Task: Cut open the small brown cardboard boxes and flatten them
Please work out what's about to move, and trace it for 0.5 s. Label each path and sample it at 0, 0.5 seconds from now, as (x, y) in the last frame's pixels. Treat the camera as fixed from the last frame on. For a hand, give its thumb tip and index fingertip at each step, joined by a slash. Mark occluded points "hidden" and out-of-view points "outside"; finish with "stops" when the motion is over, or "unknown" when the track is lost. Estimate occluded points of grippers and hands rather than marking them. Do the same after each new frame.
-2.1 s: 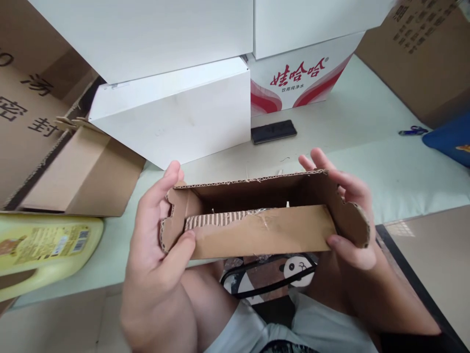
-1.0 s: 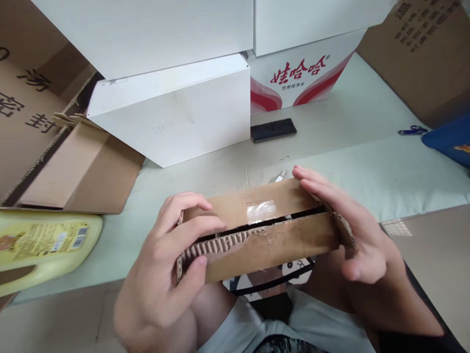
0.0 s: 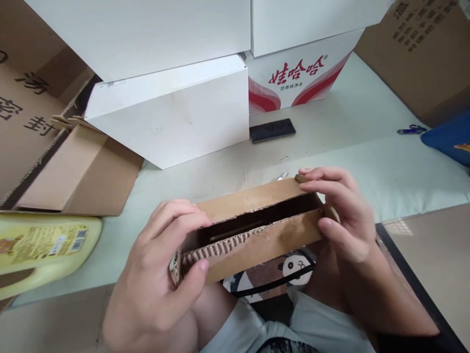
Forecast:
left hand: (202, 255)/(213, 230) (226, 240)/(232, 207)
right hand: (312, 218)/(300, 187) (269, 242)/(252, 205)

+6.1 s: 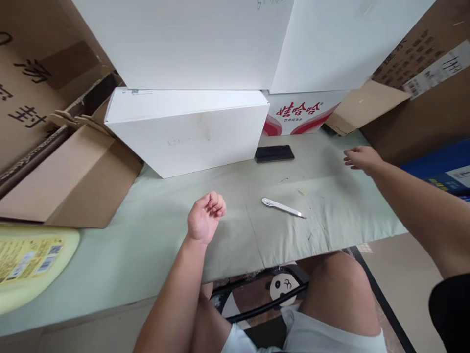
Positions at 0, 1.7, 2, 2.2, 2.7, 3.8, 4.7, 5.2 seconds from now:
small brown cardboard box with taped bottom: (77, 178) (43, 206) (49, 253) (145, 291) (286, 214) (271, 251) (274, 229) (277, 218)
white utility knife: (283, 207) (283, 207) (283, 207) (283, 207) (283, 207) (283, 207) (302, 206) (290, 200)
right hand: (340, 144)/(341, 150) (29, 232)/(48, 228) (138, 241)/(142, 230) (248, 233)/(254, 239) (296, 268)/(310, 275) (278, 285)/(254, 243) (293, 222)/(297, 212) (279, 223)/(289, 210)

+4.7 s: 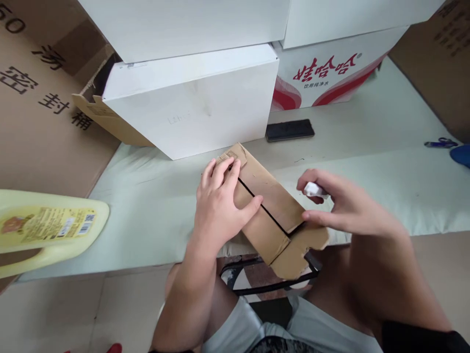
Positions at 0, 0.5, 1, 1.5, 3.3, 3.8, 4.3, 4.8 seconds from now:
small brown cardboard box with taped bottom: (263, 211) (262, 200) (262, 202) (261, 202) (263, 200) stops
white utility knife: (314, 189) (305, 183) (404, 197) (356, 206) hidden (316, 179) (303, 176) (305, 177)
left hand: (258, 194)/(242, 162) (262, 193)/(242, 160) (275, 218)/(243, 160) (274, 219)/(235, 153) (262, 194)/(247, 162) (257, 195)/(246, 163) (254, 191)/(247, 163) (251, 189)/(247, 163)
right hand: (296, 206)/(304, 195) (281, 207)/(296, 193) (407, 169)/(362, 191) (340, 193)/(311, 199) unknown

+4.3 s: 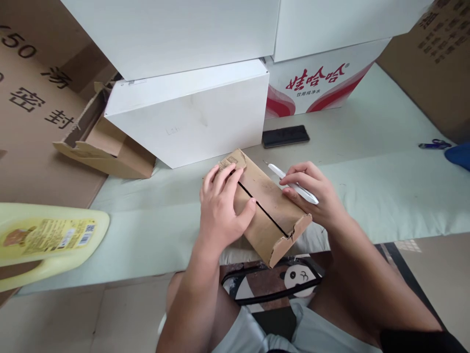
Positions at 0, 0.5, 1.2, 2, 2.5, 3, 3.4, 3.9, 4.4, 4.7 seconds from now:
small brown cardboard box with taped bottom: (261, 208) (262, 207) (262, 207) (260, 207) (261, 207) (264, 205) (260, 204) (225, 187) (187, 170) (212, 158)
white utility knife: (294, 184) (295, 185) (293, 185) (279, 175) (282, 175) (285, 178) (285, 178) (285, 178) (285, 178) hidden
left hand: (250, 198)/(243, 171) (247, 196)/(243, 171) (248, 196)/(243, 171) (246, 197)/(242, 170) (246, 199)/(243, 171) (247, 209)/(250, 195) (245, 212)/(252, 195) unknown
right hand: (283, 188)/(279, 188) (284, 187)/(280, 189) (283, 187)/(280, 188) (284, 204)/(278, 198) (281, 209)/(277, 198) (284, 198)/(278, 189) (289, 193)/(280, 188) (284, 198)/(275, 192) (262, 233)/(248, 193) (268, 219)/(265, 180)

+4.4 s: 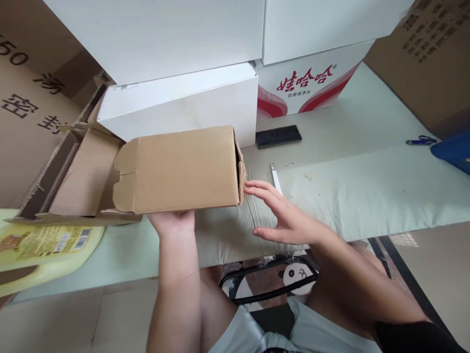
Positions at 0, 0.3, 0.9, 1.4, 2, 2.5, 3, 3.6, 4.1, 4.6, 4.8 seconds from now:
small brown cardboard box with taped bottom: (180, 172) (203, 159) (245, 167) (254, 172) (192, 170) (205, 180) (227, 185) (235, 189) (238, 188) stops
white utility knife: (276, 179) hidden hidden hidden (279, 189) (303, 164) (333, 187) (330, 190) (330, 188) (332, 191) (333, 191)
left hand: (146, 176)/(178, 161) (176, 182)/(195, 173) (238, 195)/(248, 195) (176, 214)/(163, 177) (192, 242)/(114, 198) (220, 231)/(166, 198) (240, 233)/(210, 203) (247, 236)/(223, 211) (251, 236)/(223, 211) (252, 235)/(226, 208) (251, 233)/(227, 206)
right hand: (254, 231)/(239, 192) (259, 217)/(254, 179) (295, 197)/(287, 198) (297, 202)/(296, 211) (278, 181)/(280, 172) (305, 172)/(294, 155) (325, 188)/(319, 179) (318, 188)/(306, 188) (315, 184)/(306, 186) (316, 186)/(310, 188) (318, 185)/(310, 189)

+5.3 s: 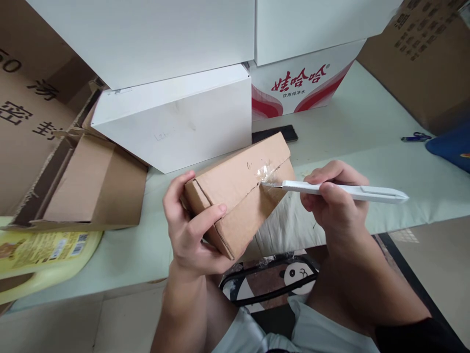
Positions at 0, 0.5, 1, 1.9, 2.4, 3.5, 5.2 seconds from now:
small brown cardboard box with taped bottom: (239, 193) (232, 194) (236, 196) (237, 197) (237, 193) (235, 192) (226, 190)
white utility knife: (338, 190) (342, 188) (339, 194) (334, 191) (321, 190) (349, 187) hidden
left hand: (248, 232)/(226, 210) (241, 236)/(216, 212) (246, 240)/(220, 214) (246, 239)/(219, 212) (240, 233)/(214, 205) (239, 233)/(211, 206) (237, 235)/(200, 209)
right hand: (316, 183)/(311, 190) (323, 177)/(320, 185) (328, 190)/(316, 193) (322, 185)/(312, 189) (312, 186)/(305, 188) (360, 178)/(335, 189) (275, 198)/(271, 195)

